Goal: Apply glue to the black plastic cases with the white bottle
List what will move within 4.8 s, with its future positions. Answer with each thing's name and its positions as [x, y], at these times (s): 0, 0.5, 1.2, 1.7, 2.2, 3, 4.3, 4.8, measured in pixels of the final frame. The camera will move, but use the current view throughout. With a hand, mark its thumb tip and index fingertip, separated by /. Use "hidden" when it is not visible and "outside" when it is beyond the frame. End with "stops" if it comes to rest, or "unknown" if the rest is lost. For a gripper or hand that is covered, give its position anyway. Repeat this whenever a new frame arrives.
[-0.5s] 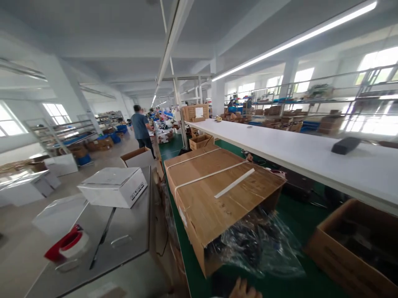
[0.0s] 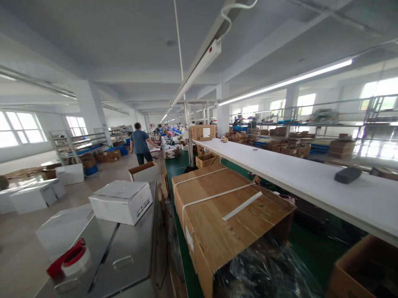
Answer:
black plastic case: hidden outside outside [224, 284] outside outside outside outside

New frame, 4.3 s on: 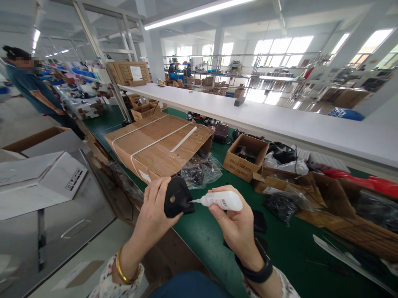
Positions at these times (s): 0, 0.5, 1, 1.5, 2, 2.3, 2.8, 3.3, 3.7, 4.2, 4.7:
white glue bottle: [223, 200] [225, 198] [216, 202] [196, 230] [196, 228] [208, 231] [234, 210] [301, 282] outside outside outside
black plastic case: [177, 197] [178, 195] [178, 192] [180, 190] [181, 189] [181, 191] [181, 193] [206, 222] [236, 213] hidden hidden
left hand: [178, 205]/[172, 179] [179, 204]/[173, 178] [178, 201]/[173, 176] [181, 198]/[173, 173] [183, 197]/[174, 171] [184, 201]/[173, 174] [186, 204]/[175, 176] [205, 227]/[206, 208] [237, 217]/[232, 199] unknown
right hand: [211, 204]/[214, 194] [213, 202]/[215, 192] [205, 203]/[206, 194] [194, 225]/[192, 211] [195, 227]/[193, 210] [198, 222]/[203, 211] [225, 212]/[228, 199] [313, 287]/[301, 274] outside outside outside

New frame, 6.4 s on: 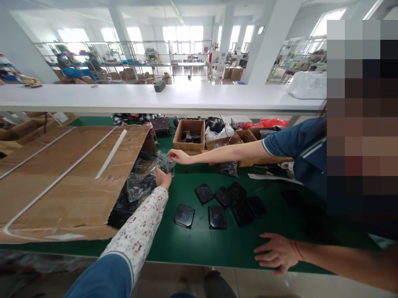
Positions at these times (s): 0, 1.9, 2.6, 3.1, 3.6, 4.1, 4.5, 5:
white glue bottle: hidden hidden [304, 195] [273, 210] [271, 203] [273, 204] stops
black plastic case: [184, 215] [188, 208] [217, 200] [221, 203] [217, 199] stops
left hand: [173, 167]/[167, 162] [193, 215]/[178, 202] [219, 214]/[212, 183] [220, 211]/[214, 182] [218, 210]/[212, 181] stops

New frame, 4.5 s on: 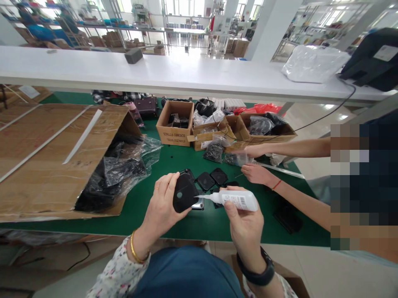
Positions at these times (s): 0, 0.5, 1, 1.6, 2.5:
white glue bottle: [236, 199] [229, 202] [228, 205] [221, 207] [188, 251]
black plastic case: [185, 193] [181, 192] [179, 194] [176, 193] [168, 194]
left hand: [187, 202]/[180, 174] [184, 202]/[175, 173] [182, 203]/[173, 175] [180, 200]/[169, 174] [175, 204]/[158, 177]
right hand: [225, 200]/[230, 190] [213, 203]/[218, 192] [211, 206]/[214, 197] [204, 208]/[207, 198] [180, 237]/[179, 229]

